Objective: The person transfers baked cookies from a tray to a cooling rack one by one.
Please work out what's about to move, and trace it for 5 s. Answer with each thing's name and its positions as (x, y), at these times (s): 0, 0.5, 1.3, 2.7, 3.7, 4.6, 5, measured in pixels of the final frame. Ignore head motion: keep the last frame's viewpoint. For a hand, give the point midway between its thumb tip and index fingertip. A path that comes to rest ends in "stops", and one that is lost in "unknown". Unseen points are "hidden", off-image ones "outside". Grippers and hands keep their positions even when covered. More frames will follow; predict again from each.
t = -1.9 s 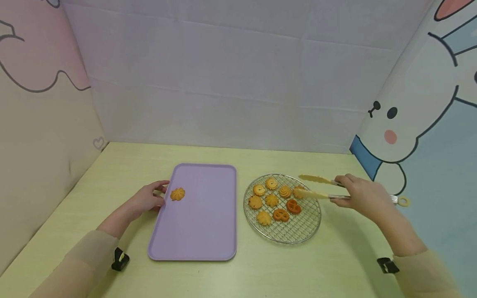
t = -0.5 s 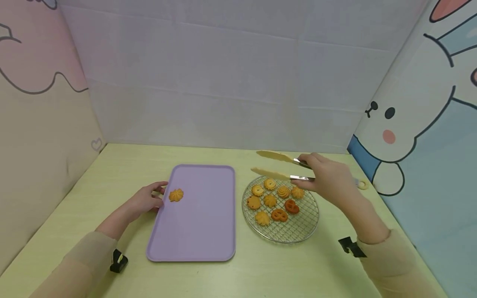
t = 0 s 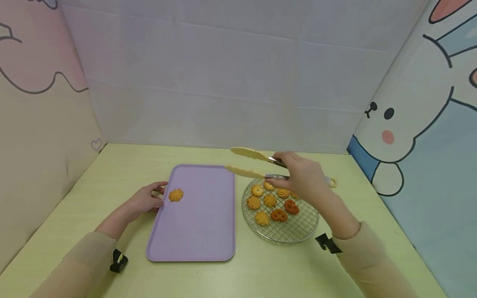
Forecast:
metal tongs with yellow tips: (277, 171) (252, 174) (216, 183) (205, 195) (212, 190) (234, 182) (249, 183)
golden flower-shaped cookie: (176, 195) (176, 195) (176, 195) (176, 195) (180, 190) (197, 183) (208, 184)
right hand: (269, 170) (244, 174) (210, 185) (202, 197) (208, 192) (229, 185) (241, 185)

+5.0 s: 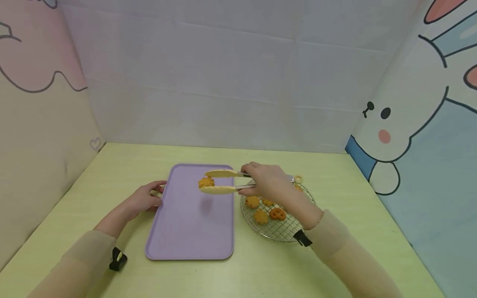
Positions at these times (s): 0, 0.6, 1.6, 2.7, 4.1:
metal tongs with yellow tips: (247, 181) (267, 181) (306, 190) (344, 203) (340, 222)
golden flower-shaped cookie: (206, 183) (222, 182) (256, 192) (292, 204) (293, 226)
right hand: (240, 184) (258, 184) (299, 192) (334, 206) (329, 224)

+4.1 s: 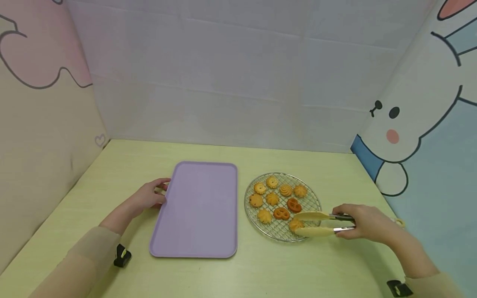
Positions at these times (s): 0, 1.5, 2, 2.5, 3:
metal tongs with yellow tips: (344, 223) (338, 181) (335, 177) (332, 176) (328, 179)
right hand: (334, 225) (330, 180) (327, 174) (327, 172) (324, 176)

